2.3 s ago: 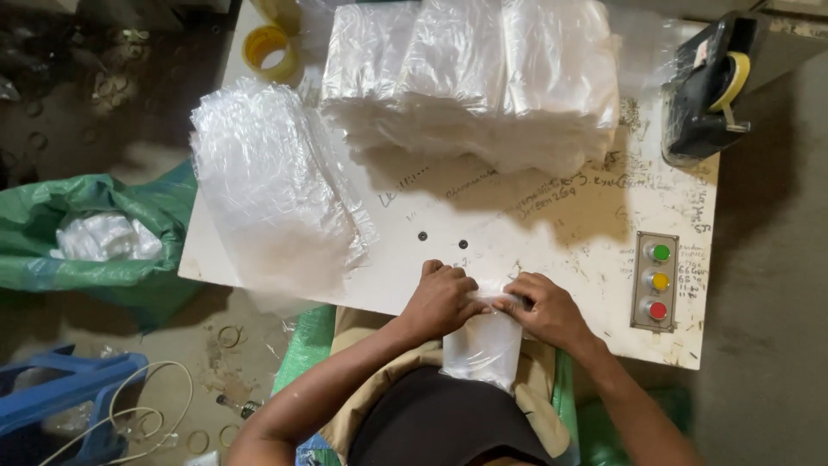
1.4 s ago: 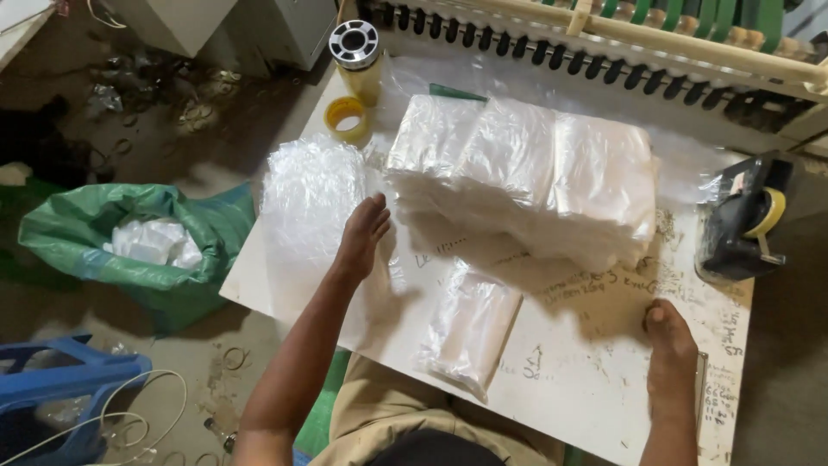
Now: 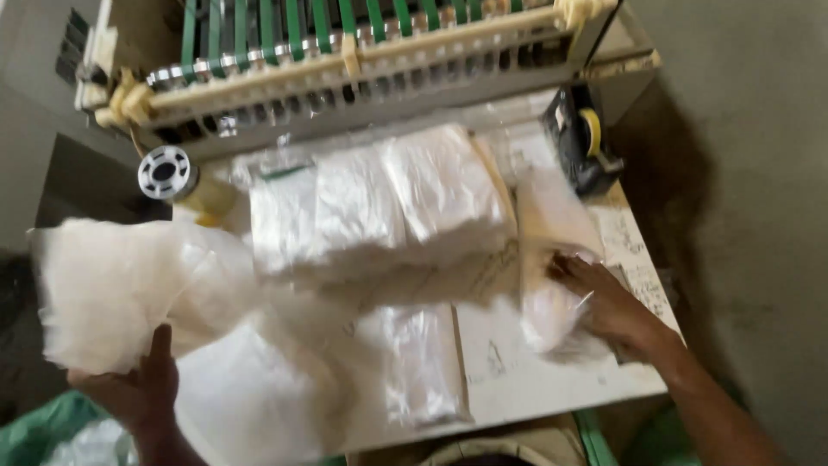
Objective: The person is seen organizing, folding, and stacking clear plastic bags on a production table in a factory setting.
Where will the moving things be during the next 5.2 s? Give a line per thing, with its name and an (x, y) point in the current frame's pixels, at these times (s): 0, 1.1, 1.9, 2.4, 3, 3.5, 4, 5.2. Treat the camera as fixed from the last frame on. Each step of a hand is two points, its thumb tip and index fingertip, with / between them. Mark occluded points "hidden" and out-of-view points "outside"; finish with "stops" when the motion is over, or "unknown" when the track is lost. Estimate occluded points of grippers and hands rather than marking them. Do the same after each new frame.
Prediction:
bundle of clear plastic bags: (136, 287) (477, 411) (473, 392) (492, 365) (568, 318) (442, 395) (467, 399) (463, 389)
bundle of clear plastic bags: (559, 259) (555, 280) stops
single clear wrapper bag: hidden hidden hidden (255, 407) (343, 371) (401, 396) (417, 392) (434, 389)
left hand: (164, 316)/(112, 319) (435, 411)/(434, 408) (446, 375)/(442, 360) (300, 406)/(284, 405) (352, 396)/(371, 394) (408, 407)/(375, 373) (396, 382)/(387, 380) (408, 387)/(403, 388)
right hand: (584, 319)/(561, 267) (484, 443)/(476, 396) (481, 386)/(483, 349) (503, 405)/(487, 380) (571, 384)/(557, 361) (457, 437)/(436, 404) (483, 414)/(476, 375) (488, 418)/(474, 371)

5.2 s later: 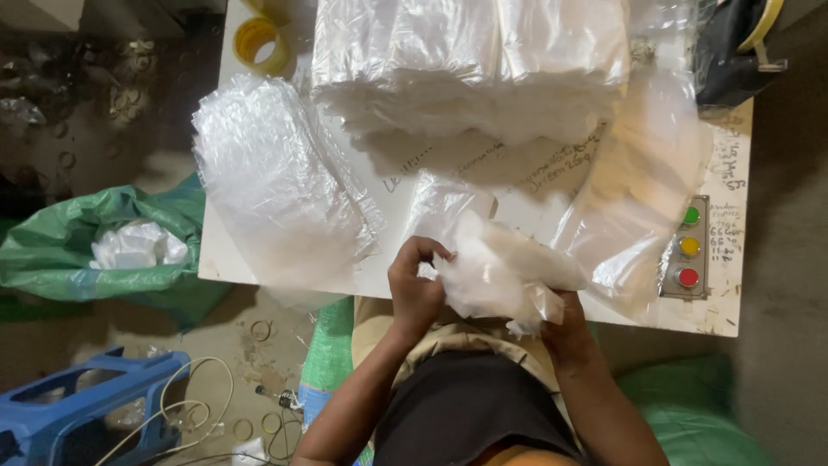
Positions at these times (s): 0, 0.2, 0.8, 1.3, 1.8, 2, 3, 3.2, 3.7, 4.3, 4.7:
bundle of clear plastic bags: (505, 272) (510, 272) (525, 232) (510, 204) (465, 250) (463, 242) (437, 233) stops
bundle of clear plastic bags: (637, 194) (637, 194) (637, 194) (637, 194) (637, 194) (637, 194) (563, 360) (518, 370) (500, 383) (487, 269) (451, 232)
single clear wrapper bag: (476, 263) (482, 262) (523, 229) (520, 216) (492, 259) (489, 247) (478, 254) (478, 254) (478, 254) hidden hidden
left hand: (447, 255)/(443, 255) (456, 238)/(457, 234) (481, 243)/(484, 237) (545, 313)/(552, 307) (493, 268)/(515, 224) (505, 249)/(509, 210) (526, 356)/(527, 351) (485, 353)/(497, 372) (466, 305)/(508, 346) (431, 253)/(471, 249) (456, 246)/(420, 209)
right hand: (526, 301)/(523, 257) (534, 311)/(527, 265) (530, 245)/(537, 228) (522, 246)/(520, 246) (515, 235)/(502, 223) (552, 254)/(539, 221) (588, 370)/(569, 350) (593, 376)/(578, 308) (594, 448)/(502, 338) (504, 313)/(502, 276) (457, 253)/(459, 219)

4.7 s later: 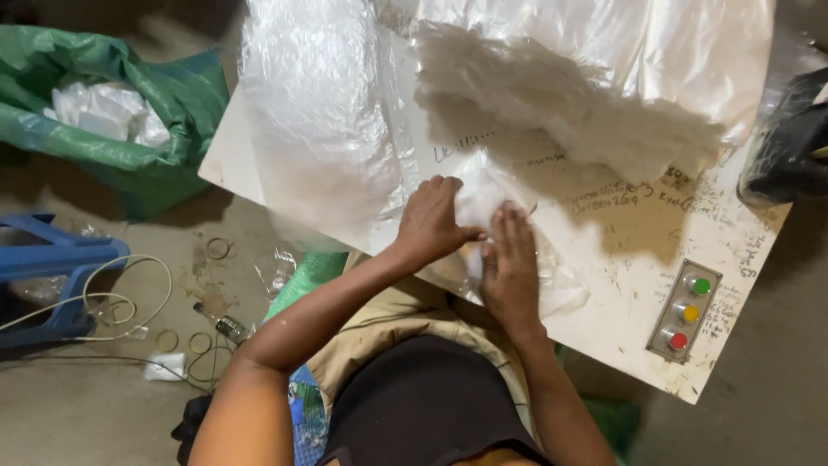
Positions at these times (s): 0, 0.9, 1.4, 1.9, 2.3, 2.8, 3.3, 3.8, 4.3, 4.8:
bundle of clear plastic bags: (489, 220) (522, 274) (703, 346) (584, 323) (505, 303) (572, 297) (616, 271) (601, 277) (570, 278) (597, 278)
single clear wrapper bag: hidden (338, 169) (566, 262) (506, 274) (493, 271) (557, 259) (615, 242) (599, 271) (580, 292) (606, 286)
left hand: (483, 235)/(458, 185) (319, 188)/(314, 192) (533, 226)/(542, 252) (487, 244)/(484, 254) (508, 264)/(497, 258) (529, 260)/(560, 251) (604, 272)/(607, 268) (617, 333)/(613, 332) (616, 378)/(619, 368) (539, 259)/(559, 227)
right hand: (489, 243)/(505, 210) (614, 266)/(629, 276) (689, 351)/(709, 348) (588, 350)/(591, 305) (531, 333)/(527, 328) (571, 319)/(570, 286) (607, 290)/(617, 286) (597, 302)/(599, 305) (638, 305)/(647, 289) (555, 262)/(589, 223)

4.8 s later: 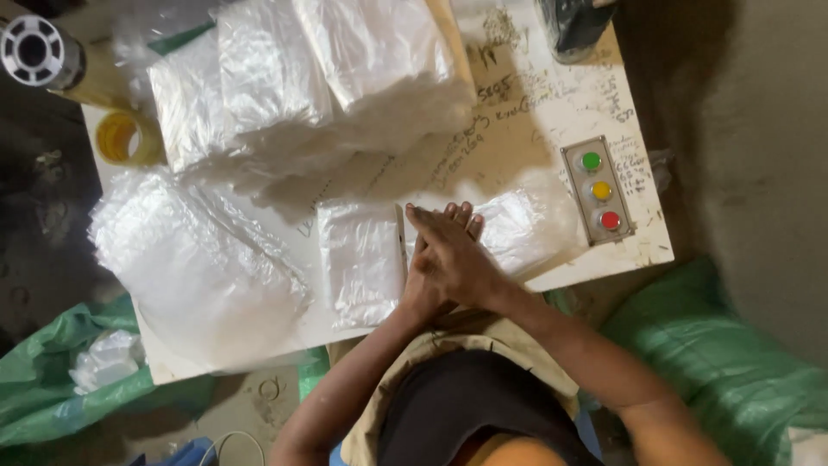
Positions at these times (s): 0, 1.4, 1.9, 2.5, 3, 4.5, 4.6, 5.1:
bundle of clear plastic bags: (485, 236) (472, 315) (407, 226) (433, 222) (453, 253) (360, 265) (386, 248) (348, 212)
single clear wrapper bag: (502, 233) (472, 315) (407, 226) (433, 222) (453, 253) (360, 265) (386, 248) (348, 212)
left hand: (445, 247)/(431, 216) (470, 281)/(462, 269) (429, 251)/(422, 238) (477, 241)/(477, 239) (431, 323)/(380, 273) (353, 277)/(315, 253) (365, 257)/(342, 236) (101, 139)/(153, 149)
right hand: (436, 253)/(442, 199) (481, 273)/(489, 282) outside/(595, 2) (493, 211)/(507, 231) (495, 265)/(485, 252) (391, 254)/(384, 242) (400, 274)/(410, 225) (516, 32)/(534, 54)

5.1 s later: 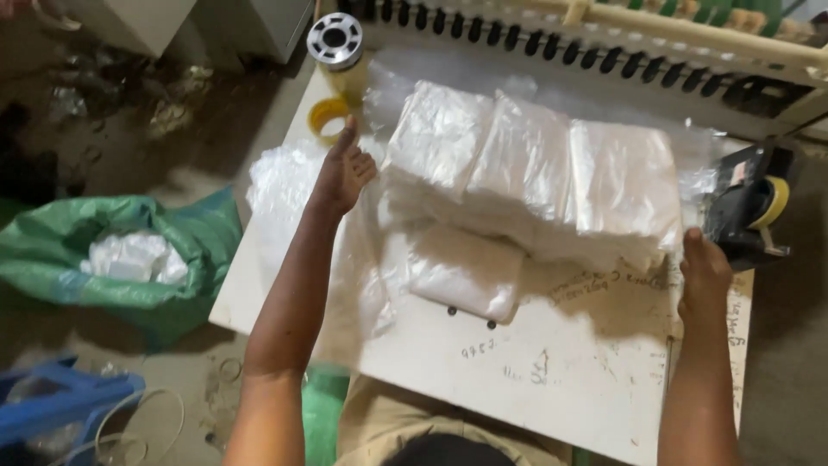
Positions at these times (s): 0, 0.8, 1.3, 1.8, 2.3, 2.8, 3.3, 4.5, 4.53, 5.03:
bundle of clear plastic bags: hidden (385, 55) (316, 241) (644, 321) (546, 356) (525, 398) (532, 376) (665, 417) (691, 430) (539, 402)
bundle of clear plastic bags: hidden (685, 172) (671, 308) (663, 316) (656, 324) stops
single clear wrapper bag: hidden hidden hidden hidden hidden hidden hidden (503, 382) (518, 391) (497, 375)
left hand: (351, 123)/(353, 141) (384, 89)/(350, 78) (332, 264)/(335, 238) (576, 378)/(567, 330) (516, 361)/(515, 354) (511, 385)/(506, 373) (354, 327)/(291, 311) (493, 351)/(495, 351) (501, 348)/(497, 359) (492, 363)/(477, 340)
right hand: (695, 229)/(693, 249) (698, 201)/(729, 196) (607, 404)/(626, 332) (615, 370)/(637, 345) (553, 444)/(611, 395) (525, 421)/(545, 387) (533, 381)/(539, 362) (668, 425)/(690, 421) (691, 435)/(717, 432) (544, 443)/(536, 403)

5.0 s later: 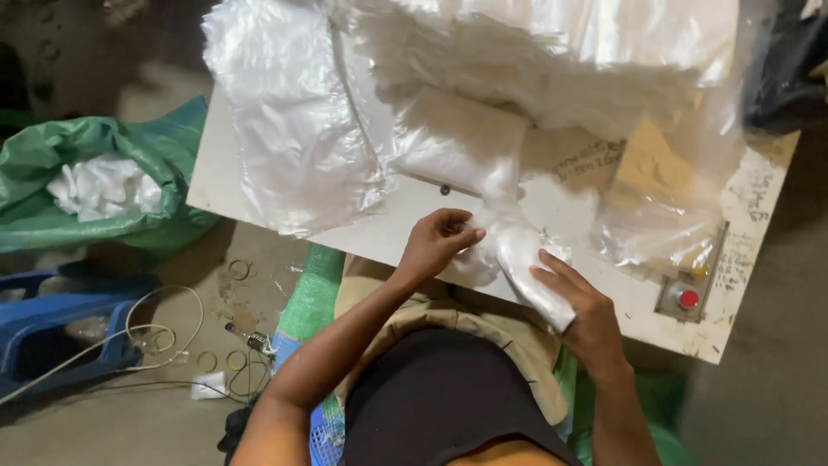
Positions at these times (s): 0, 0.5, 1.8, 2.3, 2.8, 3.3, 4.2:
bundle of clear plastic bags: (530, 269) (572, 278) (500, 214) (484, 250) (507, 248) (515, 249) (515, 249)
bundle of clear plastic bags: (662, 188) (662, 188) (662, 188) (662, 188) (662, 188) (721, 173) (489, 365)
single clear wrapper bag: (489, 249) (556, 234) (518, 243) (526, 262) (547, 259) (556, 259) (556, 259)
left hand: (484, 235)/(469, 216) (525, 251)/(495, 244) (559, 346)/(565, 338) (498, 260)/(508, 223) (471, 255)/(472, 223) (518, 250)/(493, 195) (479, 318)/(451, 324)
right hand: (532, 307)/(526, 270) (582, 279)/(564, 273) (490, 240)/(510, 222) (509, 245)/(531, 208) (768, 155)/(767, 154) (700, 179)/(720, 145) (507, 363)/(462, 338)

